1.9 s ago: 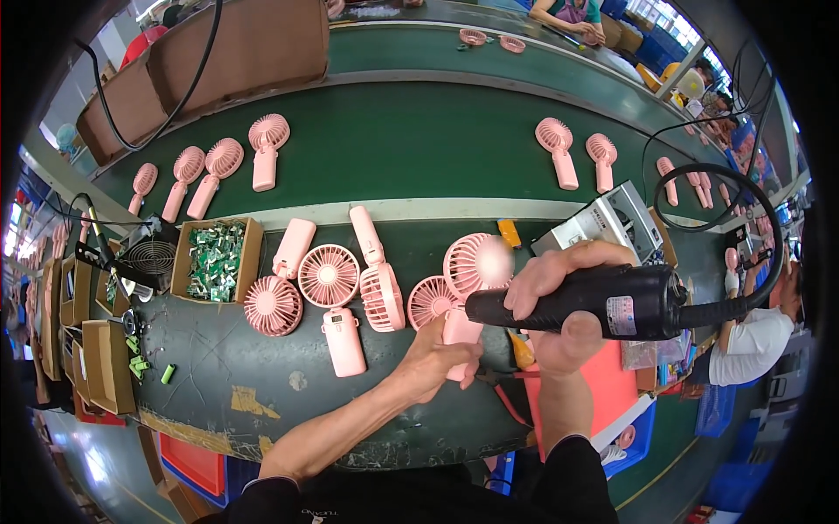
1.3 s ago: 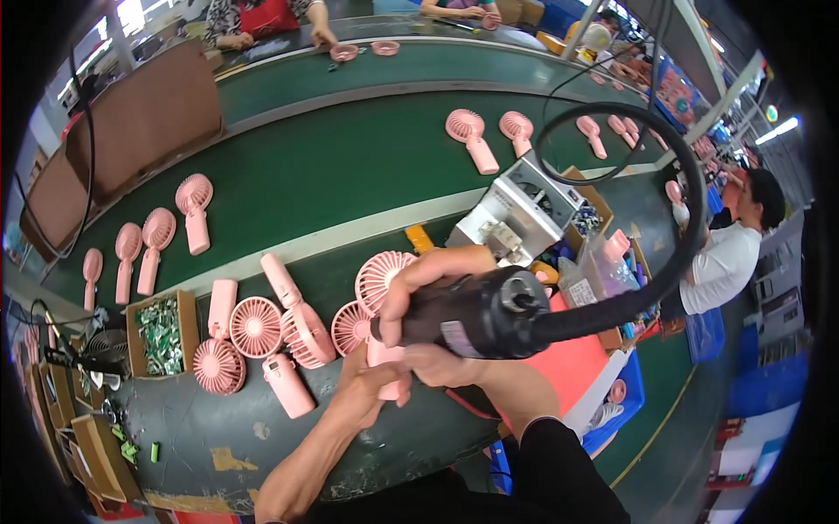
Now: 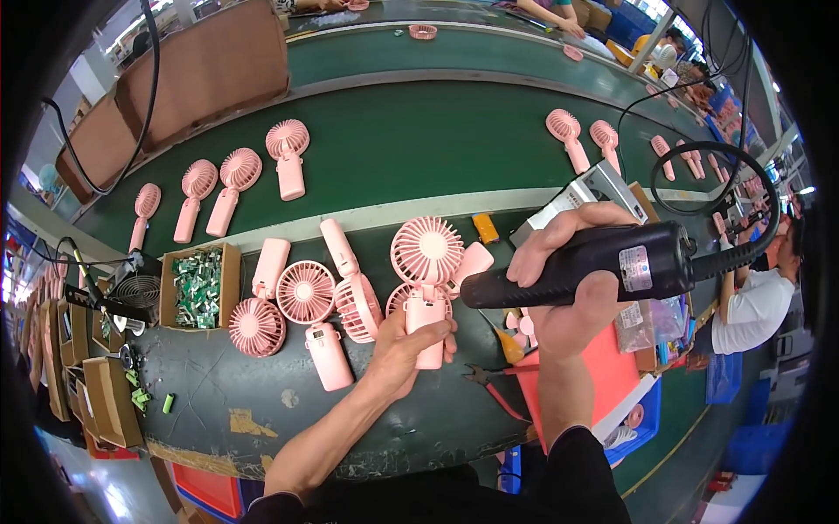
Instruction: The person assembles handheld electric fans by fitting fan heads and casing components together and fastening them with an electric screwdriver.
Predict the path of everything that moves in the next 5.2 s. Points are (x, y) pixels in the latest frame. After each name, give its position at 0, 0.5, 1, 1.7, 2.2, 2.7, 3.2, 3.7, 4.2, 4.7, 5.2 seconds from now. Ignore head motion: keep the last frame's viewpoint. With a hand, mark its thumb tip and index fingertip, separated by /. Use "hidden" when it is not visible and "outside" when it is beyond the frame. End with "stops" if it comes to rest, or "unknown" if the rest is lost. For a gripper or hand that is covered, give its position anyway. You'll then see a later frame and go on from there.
pink handheld fan: (426, 278) (415, 287) (394, 291) (202, 465) (176, 437) (172, 438) (208, 417) (215, 232) (414, 140) (334, 291) (334, 291)
pink handheld fan: (456, 279) (456, 279) (456, 279) (456, 279) (456, 279) (456, 279) (456, 279) (456, 279) (456, 279) (418, 313) (327, 421)
black electric screwdriver: (583, 269) (548, 274) (517, 286) (622, 335) (507, 363) (523, 332) (496, 397) stops
left hand: (448, 327)/(445, 311) (451, 330)/(447, 316) (451, 332)/(447, 317) (406, 390)/(374, 328) (302, 401)/(307, 382) (299, 404)/(306, 386) (315, 404)/(316, 380) (336, 420)/(338, 410) (342, 420)/(340, 409) (347, 419)/(345, 408) (347, 428)/(347, 413)
right hand: (604, 276)/(588, 201) (559, 266)/(557, 203) (560, 287)/(553, 219) (720, 309)/(677, 217) (515, 328)/(523, 306) (536, 324)/(549, 303) (381, 431)/(379, 409) (472, 181)/(461, 210) (481, 144)/(482, 148) (468, 284)/(448, 269) (391, 405)/(387, 359)

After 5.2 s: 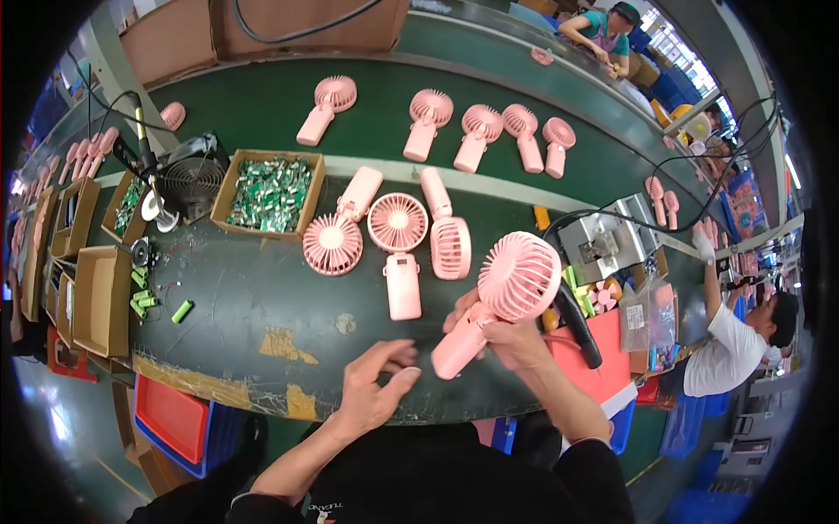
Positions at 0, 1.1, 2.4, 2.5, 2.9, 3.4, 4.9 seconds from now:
pink handheld fan: (501, 299) (455, 337) (424, 338) (428, 339) (431, 339) (434, 336) (455, 355)
black electric screwdriver: (577, 324) (577, 324) (562, 354) (555, 374) (532, 388) (527, 414) (575, 302)
left hand: (406, 361)/(406, 347) (429, 377)/(442, 358) (435, 389)/(433, 362) (440, 390)/(438, 362) (448, 389)/(444, 362) (452, 388)/(447, 359) (412, 380)/(416, 358)
right hand: (478, 331)/(469, 295) (531, 332)/(537, 297) (630, 391)/(591, 276) (629, 441)/(604, 293) (578, 484)/(569, 339) (538, 494)/(550, 396) (478, 363)/(490, 304)

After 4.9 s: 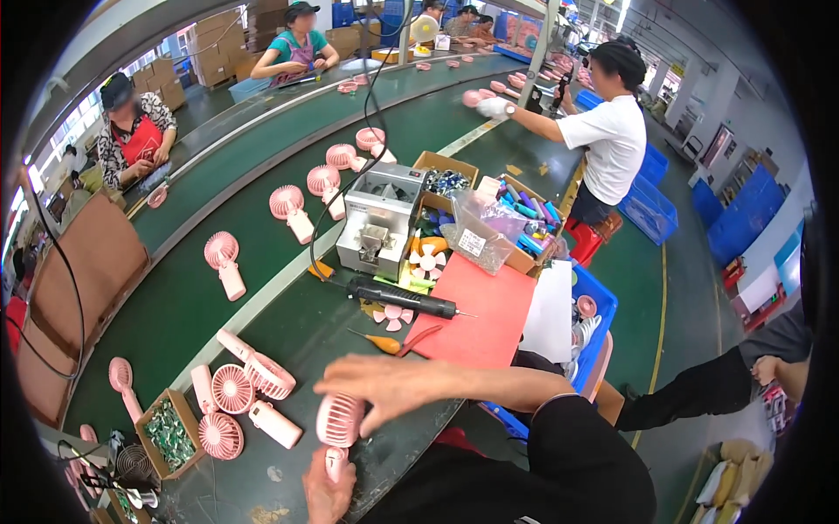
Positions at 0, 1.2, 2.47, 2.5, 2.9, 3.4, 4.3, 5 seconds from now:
pink handheld fan: (338, 435) (324, 457) (330, 455) (330, 455) (327, 456) (322, 454) stops
left hand: (350, 466)/(337, 450) (290, 481)/(285, 471) (299, 494)/(304, 477) (298, 495)/(304, 477) (295, 500)/(297, 470) (300, 504)/(291, 492) (303, 494)/(292, 489) (301, 489)/(290, 485)
right hand: (363, 424)/(324, 381) (365, 447)/(332, 422) (371, 441)/(338, 423) (371, 441)/(337, 423) (368, 445)/(335, 424) (358, 449)/(325, 421) (403, 358)/(397, 335) (444, 244)/(427, 234)

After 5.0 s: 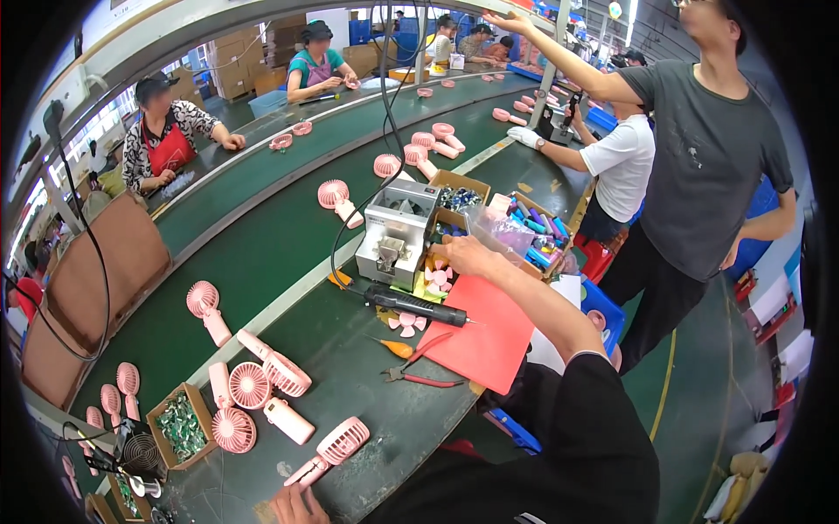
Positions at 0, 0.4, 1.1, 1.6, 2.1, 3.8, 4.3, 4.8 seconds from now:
awl with thick orange handle: (440, 254) (442, 251) (392, 383) (354, 459) (356, 457) (347, 459) (341, 464) (390, 306)
left hand: (308, 490)/(298, 486) (309, 491)/(298, 485) (315, 492)/(304, 483) (318, 494)/(308, 484) (318, 494)/(306, 484) (323, 500)/(306, 481) (331, 477)/(304, 461) (334, 476)/(312, 461)
right hand: (451, 261)/(435, 252) (453, 256)/(437, 239) (412, 379)/(382, 345) (380, 457)/(348, 443) (378, 457)/(346, 446) (359, 465)/(323, 459) (355, 468)/(309, 463) (369, 363)/(345, 337)

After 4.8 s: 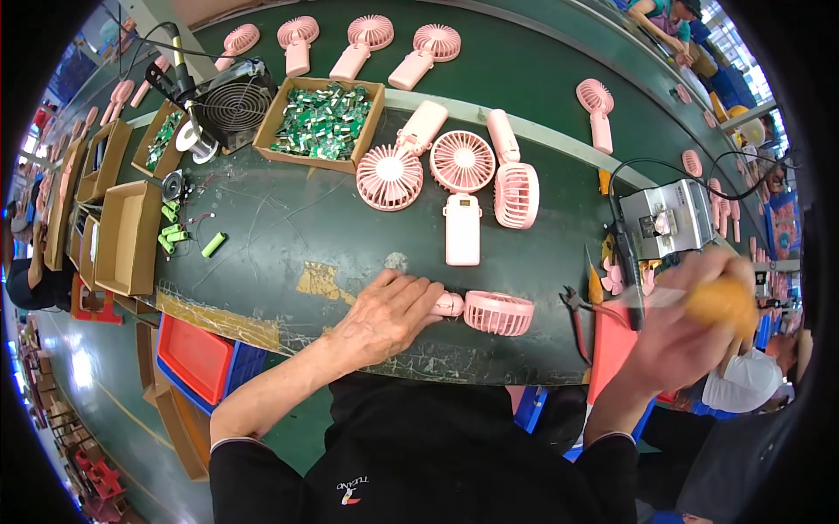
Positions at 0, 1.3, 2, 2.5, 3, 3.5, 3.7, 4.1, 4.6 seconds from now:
pink handheld fan: (468, 309) (440, 302) (492, 302) (536, 300) (548, 276) (553, 253) (552, 244) (563, 216) (565, 212)
black electric screwdriver: (628, 272) (628, 272) (628, 272) (627, 269) (685, 275) (710, 247) (733, 245) (720, 206) (695, 205)
awl with thick orange handle: (716, 304) (613, 288) stops
left hand: (431, 318)/(437, 288) (418, 312)/(424, 286) (451, 317)/(445, 300) (511, 330)/(507, 316) (525, 298)/(534, 306) (535, 295)/(534, 270) (546, 284)/(543, 264) (561, 247)/(555, 237) (566, 241)/(561, 233)
right hand: (675, 319)/(682, 279) (448, 318)/(454, 298) (497, 326)/(521, 272) (628, 273)/(642, 260) (697, 258)/(681, 234) (752, 253)/(731, 198) (761, 257)/(750, 211) (723, 184)/(723, 183) (725, 202)/(703, 171)

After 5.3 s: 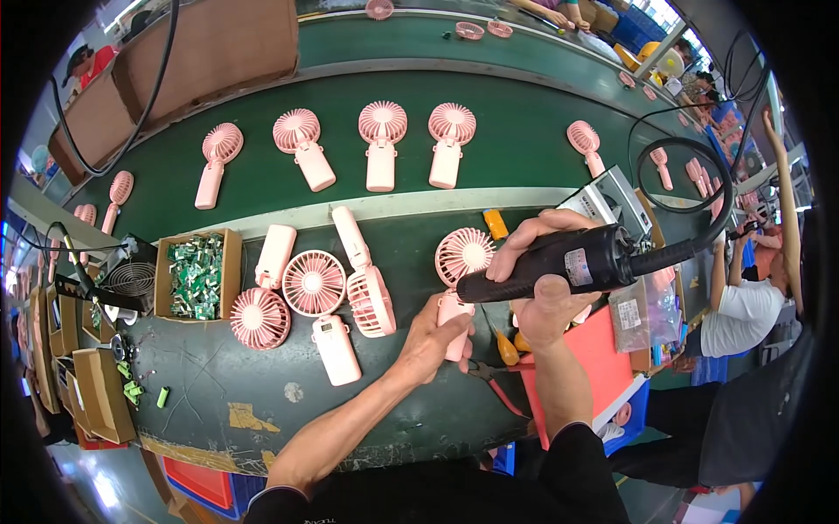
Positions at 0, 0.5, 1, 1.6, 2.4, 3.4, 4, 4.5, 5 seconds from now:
pink handheld fan: (460, 280) (460, 283) (437, 320) (453, 280) (435, 288) (435, 277) (428, 282) stops
black electric screwdriver: (551, 267) (538, 271) (502, 281) (536, 273) (557, 315) stops
left hand: (468, 317)/(465, 304) (474, 328)/(466, 311) (463, 334)/(460, 326) (447, 305)/(452, 301) (444, 347)/(417, 299) (414, 345)/(416, 346) (438, 381)/(433, 380) stops
right hand: (546, 282)/(554, 209) (512, 274)/(528, 229) (443, 301)/(465, 253) (515, 293)/(539, 269) (426, 322)/(430, 309) (427, 316)/(434, 296) (422, 323)/(432, 299) (416, 322)/(430, 296) (415, 321)/(429, 297)

